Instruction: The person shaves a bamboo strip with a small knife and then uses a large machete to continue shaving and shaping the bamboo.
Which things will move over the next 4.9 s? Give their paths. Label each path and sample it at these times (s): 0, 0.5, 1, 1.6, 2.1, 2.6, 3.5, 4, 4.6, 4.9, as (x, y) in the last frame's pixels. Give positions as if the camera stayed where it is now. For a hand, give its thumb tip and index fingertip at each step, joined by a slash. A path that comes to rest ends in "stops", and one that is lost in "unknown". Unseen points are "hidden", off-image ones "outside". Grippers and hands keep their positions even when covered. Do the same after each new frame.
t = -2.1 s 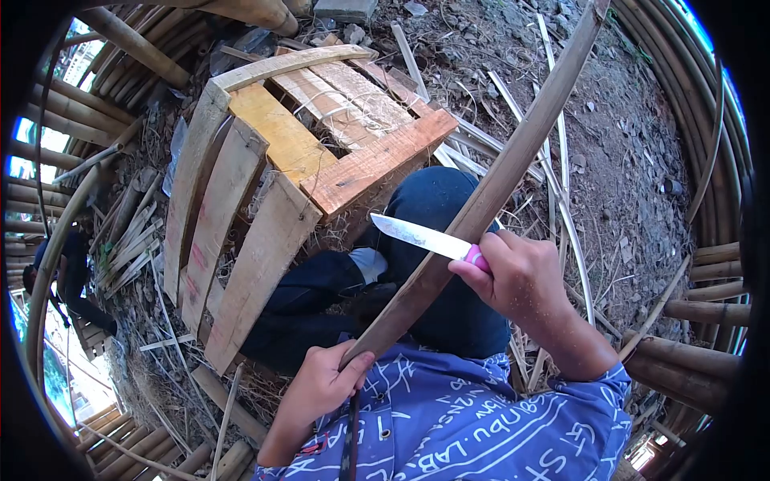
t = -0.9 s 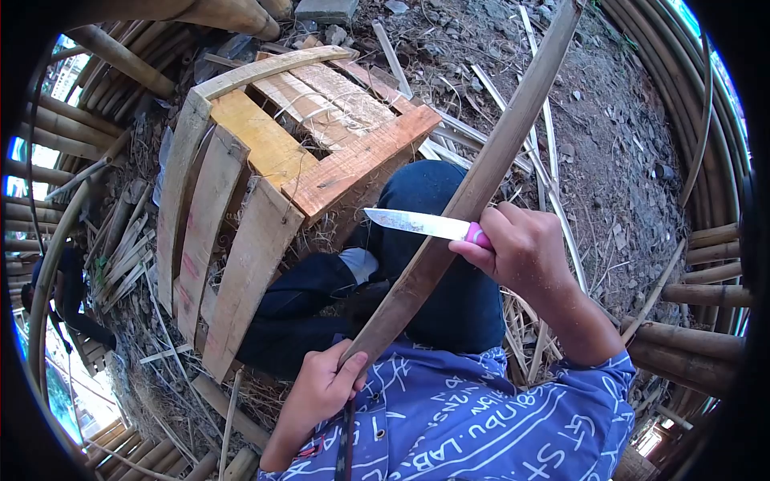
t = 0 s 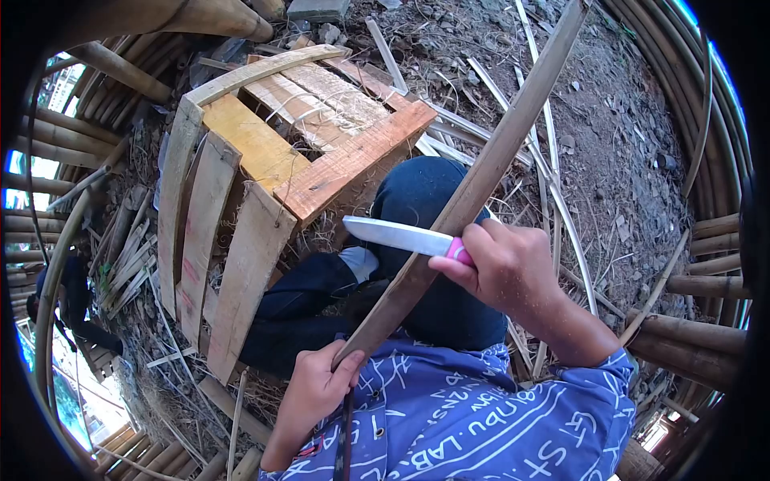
long bamboo strip: (470, 196) (467, 197) (472, 195) (470, 192) (472, 188) (469, 188) (476, 188) (464, 216) (403, 226) (405, 208)
small pink-handled knife: (421, 240) (459, 180) (471, 164) (478, 150) (423, 249) (492, 146) (429, 232) (511, 152) (535, 169) (417, 177)
left hand: (358, 349)/(355, 364) (363, 352)/(357, 368) (362, 349)/(357, 364) (365, 351)/(363, 364) (361, 345)/(360, 353) (367, 346)/(367, 357) (363, 348)/(362, 357) (356, 359)/(356, 362) (338, 349)/(342, 353) (332, 343)/(334, 351)
right hand: (434, 259)/(478, 251) (466, 204)/(507, 210) (476, 192)/(513, 202) (484, 181)/(517, 193) (437, 267)/(480, 266) (491, 185)/(524, 199) (441, 253)/(484, 252) (510, 173)/(521, 199) (493, 182)/(487, 182) (430, 209)/(472, 213)

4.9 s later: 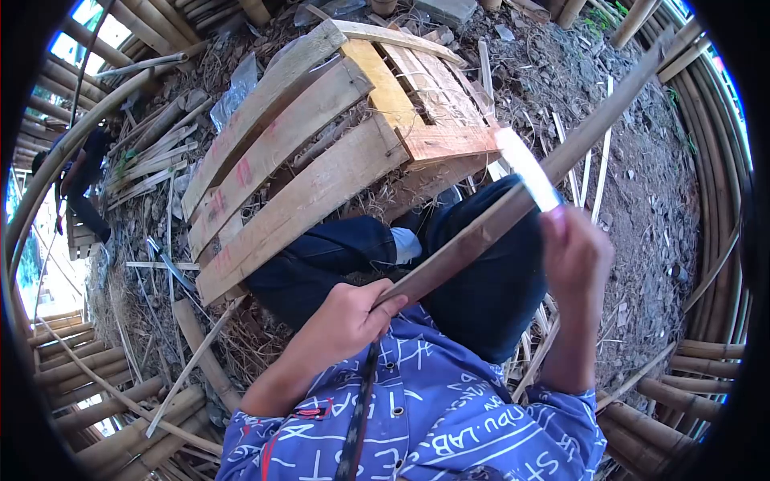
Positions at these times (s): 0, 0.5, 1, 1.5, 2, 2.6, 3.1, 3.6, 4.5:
long bamboo strip: (517, 202) (386, 263) (237, 252) (248, 277) (232, 284) (209, 277) (198, 280) (416, 244) (460, 249)
small pink-handled knife: (537, 183) (503, 208) (251, 187) (303, 242) (289, 243) (258, 246) (233, 211) (524, 172) (534, 214)
large black-handled machete: (173, 268) (173, 268) (173, 268) (139, 220) (151, 227) (135, 231) (124, 257) (140, 290) (364, 384)
left hand: (403, 296)/(394, 307) (337, 325)/(337, 325) (181, 283)/(185, 292) (189, 280)/(184, 284) (196, 284)/(189, 290) (174, 288)/(176, 292) (171, 303)/(174, 306) (193, 310)/(197, 318) (208, 346)/(215, 352)
right hand: (541, 210)/(561, 227) (482, 207)/(485, 192) (288, 203)/(310, 176) (318, 255)/(318, 243) (275, 229)/(287, 238) (257, 239)/(275, 247) (257, 255)/(288, 244) (482, 193)/(496, 170) (496, 212)/(501, 215)

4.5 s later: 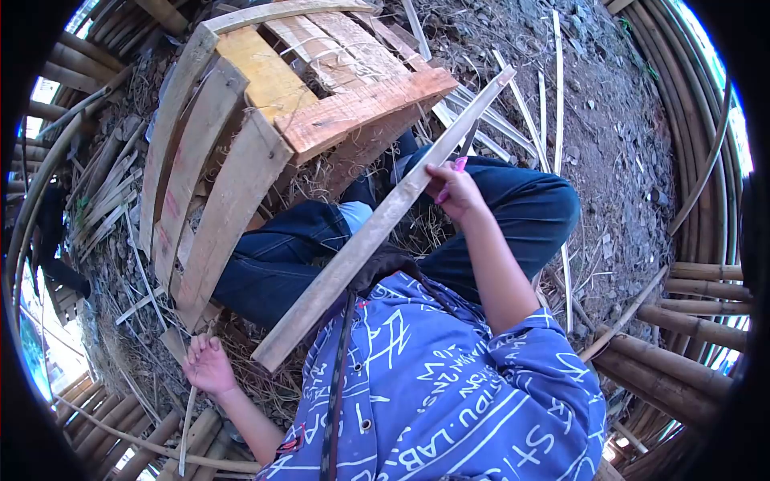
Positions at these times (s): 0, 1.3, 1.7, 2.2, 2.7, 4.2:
long bamboo strip: (395, 207) (387, 199) (387, 199) (387, 199) (387, 199) (532, 236)
small pink-handled knife: (463, 154) (506, 131) stops
large black-handled machete: (202, 328) (124, 334) (116, 367) (100, 321) (130, 126) (536, 134)
left hand: (185, 357)/(193, 362) (115, 357)/(131, 364) (105, 412)/(126, 420) unknown
right hand: (427, 162)/(434, 165) (518, 85)/(538, 83) (221, 298)/(172, 248) (165, 252)/(156, 232) (246, 201)/(248, 198) (558, 237)/(565, 242)

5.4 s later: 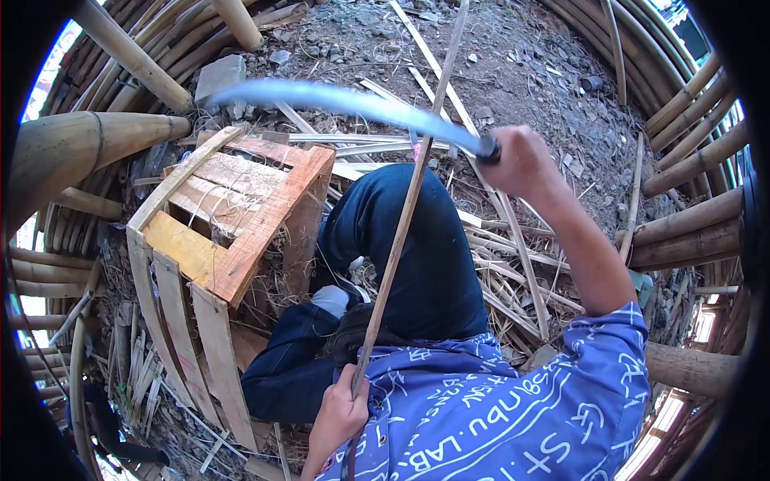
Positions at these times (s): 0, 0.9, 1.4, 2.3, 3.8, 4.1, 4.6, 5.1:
long bamboo strip: (415, 186) (393, 184) (373, 184) (448, 191) (428, 185) (419, 201) (415, 198) (414, 179)
large black-handled machete: (367, 106) (327, 172) (316, 171) (365, 140) (373, 132) (348, 180) (345, 186) (400, 26)
left hand: (364, 377)/(360, 378) (370, 377)/(374, 379) (363, 375)/(367, 377) (383, 377)/(383, 382) (369, 370)/(373, 374) (376, 364)/(377, 370) (377, 361)/(381, 369) (372, 367)/(376, 373)
right hand: (484, 154)/(495, 156) (450, 168)/(463, 161) (442, 143)/(450, 138) (482, 169)/(491, 166) (492, 194)/(501, 193) (477, 184)/(483, 178) (470, 166)/(477, 153) (492, 92)/(502, 97)

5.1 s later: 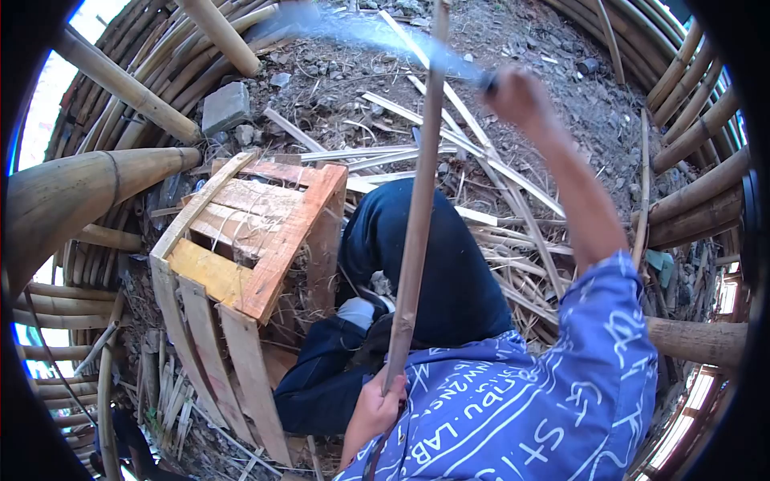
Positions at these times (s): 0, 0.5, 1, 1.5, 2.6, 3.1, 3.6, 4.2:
long bamboo strip: (423, 186) (407, 164) (402, 160) (399, 164) (409, 158) (395, 170) (383, 155) (392, 160)
large black-handled machete: (391, 38) (369, 113) (325, 207) (385, 24) (324, 207) (315, 238) (307, 222) (307, 203)
left hand: (400, 371)/(405, 377) (393, 362)/(395, 367) (401, 342)/(402, 347) (398, 351)/(400, 353) (397, 334)/(395, 338) (402, 344)/(400, 345) (400, 342)/(396, 348) (396, 325)/(396, 335)
right hand: (488, 91)/(499, 95) (490, 160)/(498, 161) (453, 198)/(463, 187) (474, 84)/(486, 93) (457, 190)/(469, 182) (447, 195)/(452, 179) (429, 160)/(435, 149) (439, 180)/(449, 172)

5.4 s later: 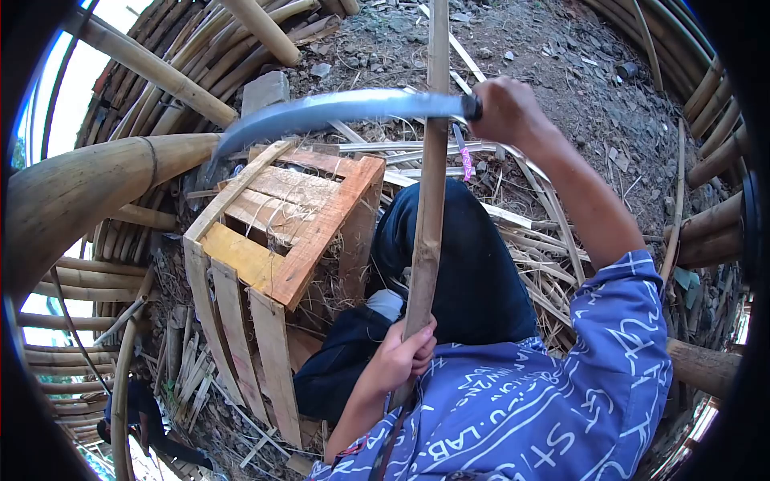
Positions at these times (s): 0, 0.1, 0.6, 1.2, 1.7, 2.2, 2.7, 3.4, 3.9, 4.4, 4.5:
long bamboo strip: (434, 162) (437, 165) (431, 176) (440, 160) (435, 174) (420, 174) (422, 166) (453, 180) (445, 176) (448, 173) (451, 167)
large black-handled machete: (355, 105) (388, 14) (384, 129) (370, 201) (374, 151) (376, 68) (414, 74) (385, 130) (382, 89) (496, 19) (502, 15)
left hand: (432, 325)/(427, 333) (430, 330)/(425, 340) (417, 316)/(418, 324) (430, 325)/(422, 303) (429, 324)/(418, 301) (418, 329)/(408, 307) (424, 320)/(398, 305) (430, 347)/(407, 332) (430, 347)/(407, 333) (422, 352)/(397, 337) (422, 349)/(397, 330)
right hand: (482, 101)/(491, 104) (496, 67)/(505, 77) (498, 180)/(506, 179) (493, 195)/(503, 187) (494, 160)/(503, 155) (484, 101)/(492, 107) (505, 151)/(512, 157) (505, 156)/(513, 155) (500, 109)/(507, 111) (522, 53)/(530, 61) (526, 52)/(534, 61)

